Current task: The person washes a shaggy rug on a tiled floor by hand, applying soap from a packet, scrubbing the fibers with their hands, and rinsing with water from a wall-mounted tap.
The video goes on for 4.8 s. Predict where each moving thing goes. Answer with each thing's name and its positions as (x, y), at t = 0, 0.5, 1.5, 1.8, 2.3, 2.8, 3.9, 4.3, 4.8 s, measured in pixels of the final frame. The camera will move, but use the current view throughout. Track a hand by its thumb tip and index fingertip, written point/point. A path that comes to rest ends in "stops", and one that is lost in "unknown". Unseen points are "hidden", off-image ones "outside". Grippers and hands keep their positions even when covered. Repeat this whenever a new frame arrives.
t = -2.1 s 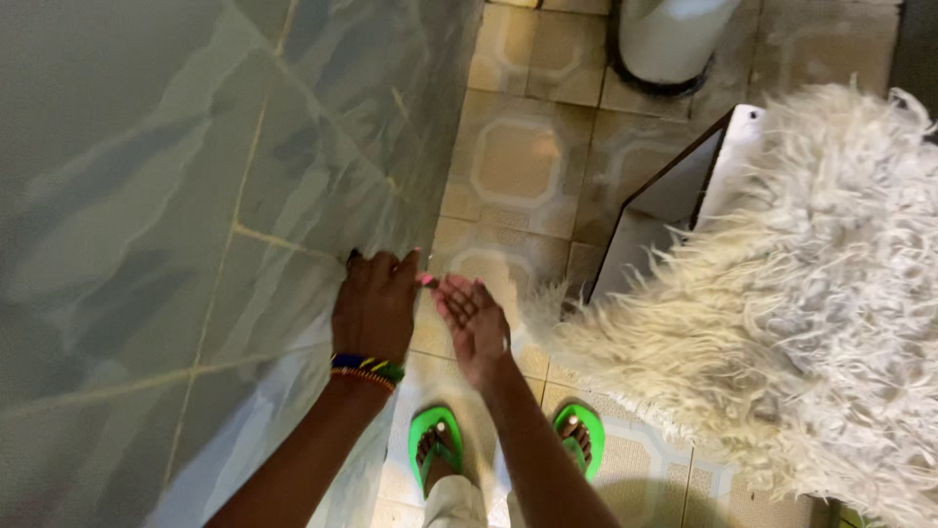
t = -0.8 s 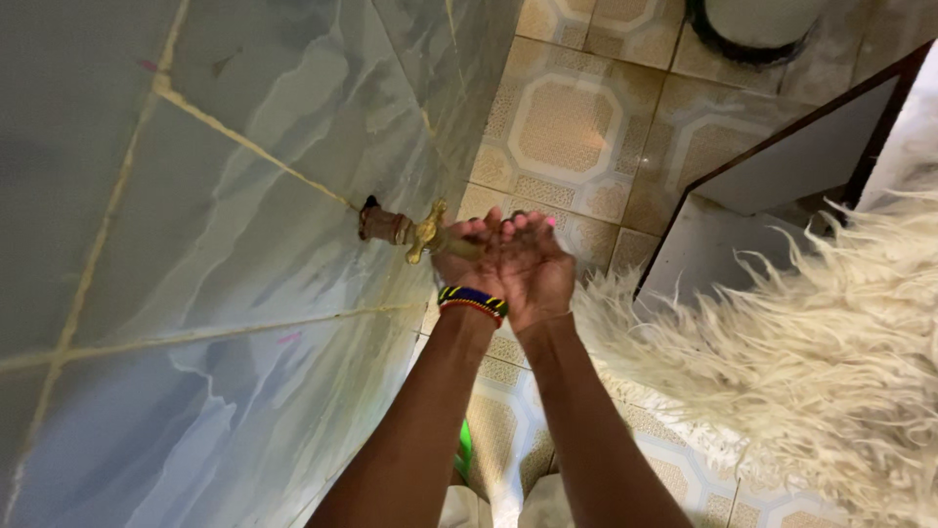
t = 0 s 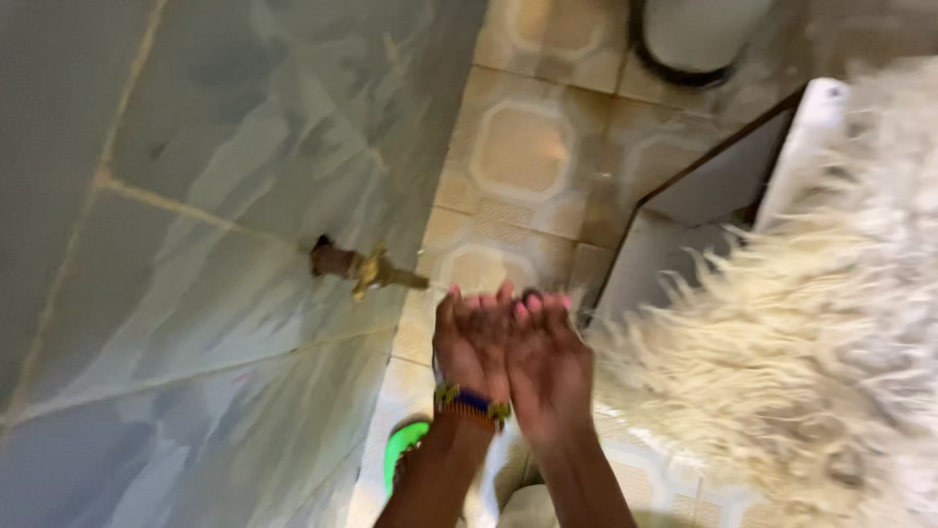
left hand: (449, 289)/(468, 308) (659, 339)/(685, 333) (392, 237)/(414, 263) (403, 243)/(425, 270) (422, 266)/(435, 293) (791, 163)/(834, 163) (378, 255)/(408, 254) (387, 253)/(414, 259) (395, 238)/(416, 257)
right hand: (560, 302)/(555, 300) (728, 440)/(737, 376) (493, 245)/(475, 250) (506, 251)/(488, 256) (534, 272)/(514, 277) (872, 268)/(873, 228) (484, 236)/(465, 243) (485, 237)/(471, 249) (491, 240)/(479, 251)

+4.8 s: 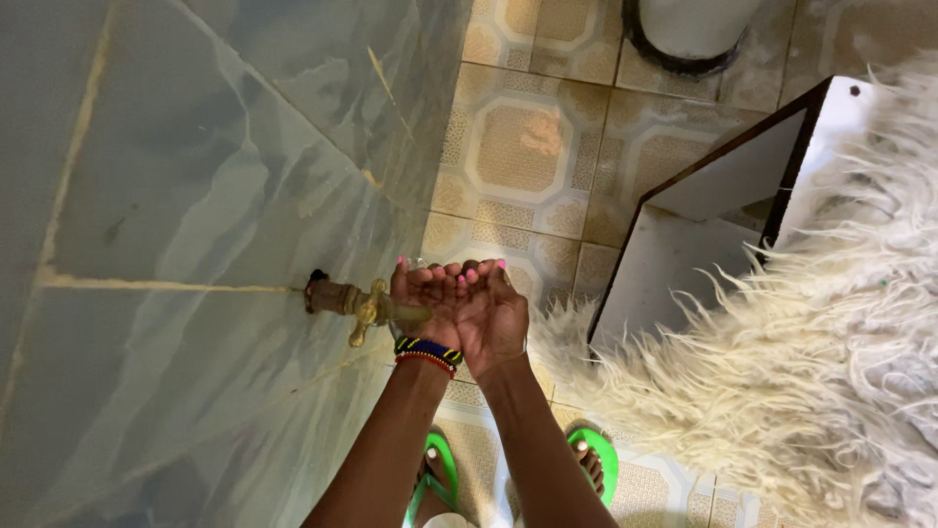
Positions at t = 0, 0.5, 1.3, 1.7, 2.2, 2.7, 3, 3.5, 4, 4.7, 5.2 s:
brass tap handle: (366, 312) (366, 312) (366, 312) (366, 312) (366, 312) (366, 312) (366, 312) (366, 312) (392, 292) (377, 299) (388, 289)
left hand: (396, 258)/(419, 280) (447, 309)/(481, 333) (614, 233)/(642, 215) (398, 282)/(409, 283) (378, 254)/(397, 276) (433, 265)/(455, 293) (621, 304)/(683, 345) (590, 264)/(585, 247) (402, 252)/(427, 249) (396, 295)/(397, 278) (456, 340)/(478, 278)
right hand: (498, 263)/(486, 275) (582, 332)/(578, 333) (741, 284)/(721, 239) (490, 268)/(461, 271) (486, 250)/(467, 262) (541, 270)/(533, 281) (785, 367)/(783, 349) (692, 363)/(693, 316) (440, 283)/(426, 254) (457, 274)/(448, 284) (851, 297)/(806, 266)

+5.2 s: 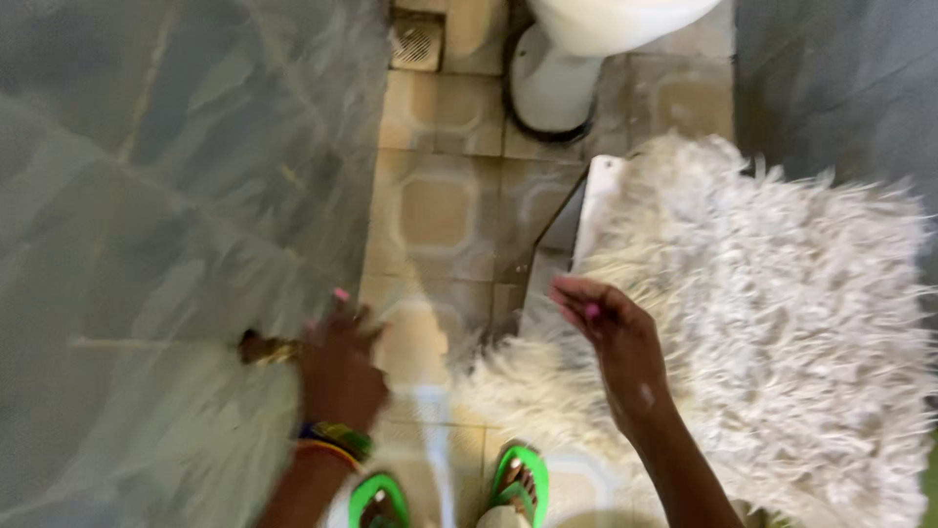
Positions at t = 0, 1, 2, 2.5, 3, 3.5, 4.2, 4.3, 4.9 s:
white shaggy rug: (725, 330) (716, 338) (730, 326) (682, 307) stops
left hand: (371, 372)/(383, 324) (557, 283)/(530, 284) (508, 360)/(514, 322) (495, 368)/(492, 304) outside outside outside outside outside
right hand: (589, 304)/(566, 289) (605, 210)/(626, 170) (573, 285)/(600, 245) outside/(591, 495) outside outside outside outside outside

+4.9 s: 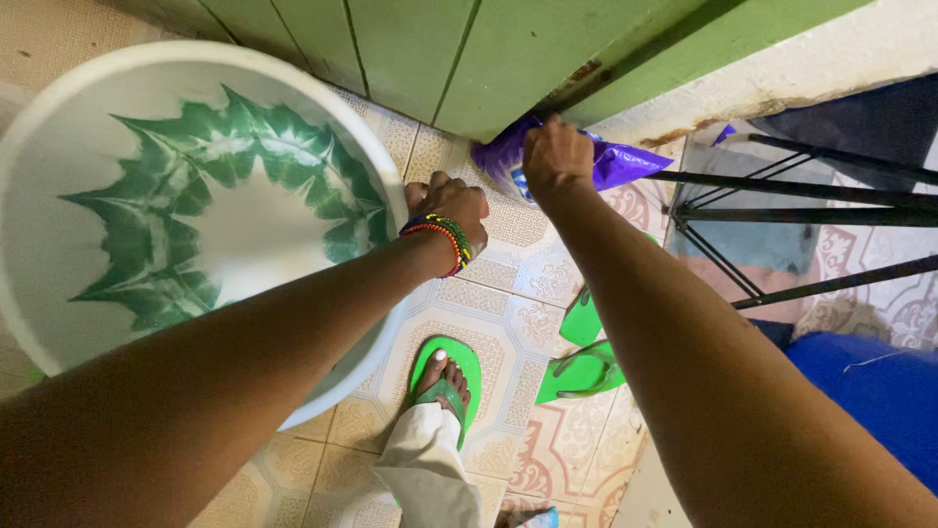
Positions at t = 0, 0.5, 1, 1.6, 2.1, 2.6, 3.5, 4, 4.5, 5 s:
purple soap packet: (557, 161) (567, 178) (544, 200) (512, 229) (448, 392) hidden hidden hidden hidden hidden
left hand: (470, 236)/(481, 221) (474, 242)/(486, 228) (464, 235)/(477, 224) (408, 262)/(417, 252) (220, 357)/(228, 331) unknown
right hand: (531, 131)/(546, 154) (556, 143)/(581, 148) (553, 167)/(566, 156) (530, 188)/(537, 191) (334, 407)/(302, 414) unknown

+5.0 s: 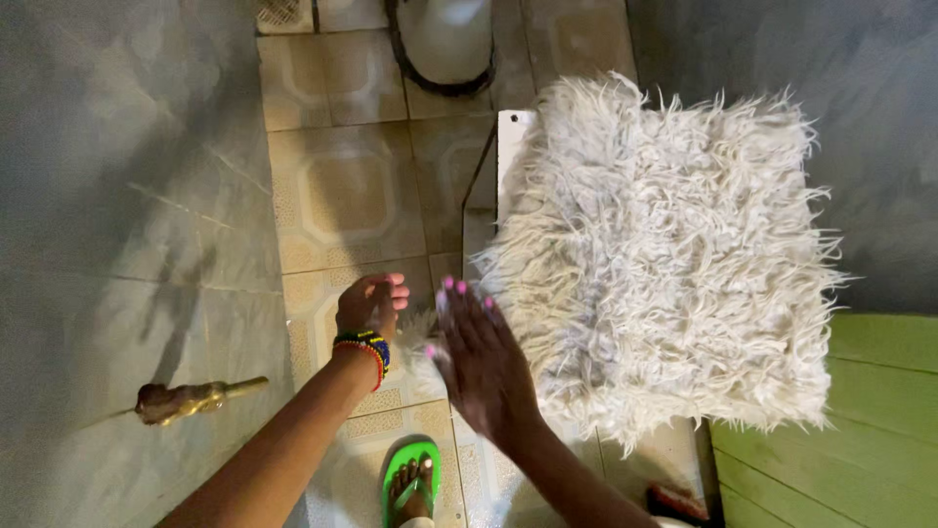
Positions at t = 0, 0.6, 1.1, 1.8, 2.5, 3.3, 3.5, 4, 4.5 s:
white shaggy rug: (652, 264) (666, 271) (667, 272) (673, 266) (661, 261) (658, 257) (658, 258) (660, 255) (650, 259)
left hand: (387, 283)/(397, 281) (564, 229)/(553, 176) (540, 227)/(554, 179) (489, 276)/(470, 283) (462, 346)/(453, 321) (481, 279)/(476, 278) (433, 253)/(465, 275) (459, 271)/(464, 281) (476, 279)/(470, 277)
right hand: (435, 348)/(447, 292) (564, 141)/(569, 105) (573, 217)/(583, 173) (522, 165)/(532, 125) (493, 233)/(533, 178) (501, 190)/(526, 150) (468, 315)/(464, 269) (497, 248)/(507, 233) (543, 219)/(539, 211)

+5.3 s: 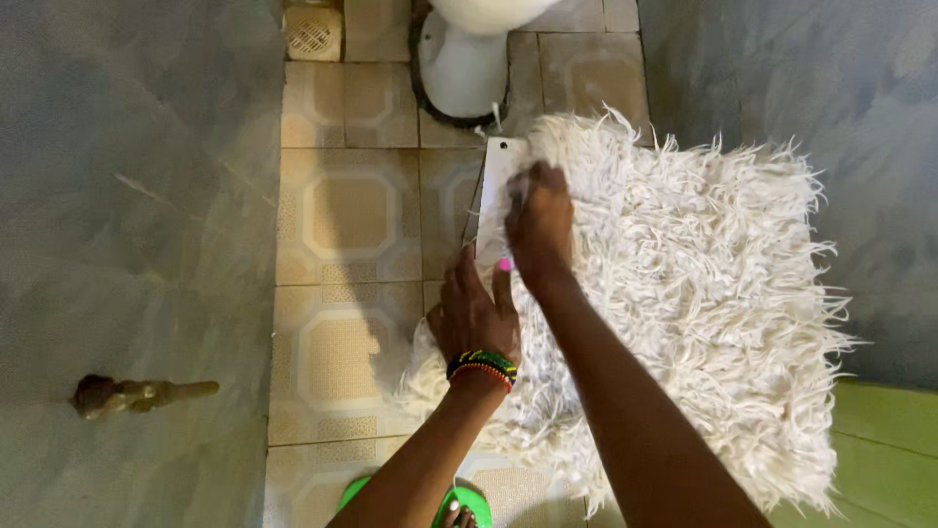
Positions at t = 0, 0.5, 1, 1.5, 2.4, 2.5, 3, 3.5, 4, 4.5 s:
white shaggy rug: (645, 315) (646, 307) (622, 314) (625, 320) (636, 311) (640, 314) (631, 299) (634, 296) (634, 283) (631, 317)
left hand: (491, 278)/(461, 244) (453, 264)/(469, 300) (507, 298)/(508, 237) (509, 287)/(514, 228) (488, 258)/(455, 213) (474, 255)/(432, 221) (463, 268)/(460, 264) (467, 265)/(462, 272) (469, 270)/(463, 273) (505, 288)/(483, 260)
right hand: (528, 184)/(520, 185) (557, 201)/(547, 185) (557, 333)/(538, 301) (557, 242)/(557, 231) (542, 326)/(527, 305) (539, 351)/(522, 320) (511, 160)/(520, 145) (556, 142)/(575, 114) (523, 297)/(548, 252) (545, 191)/(586, 163)

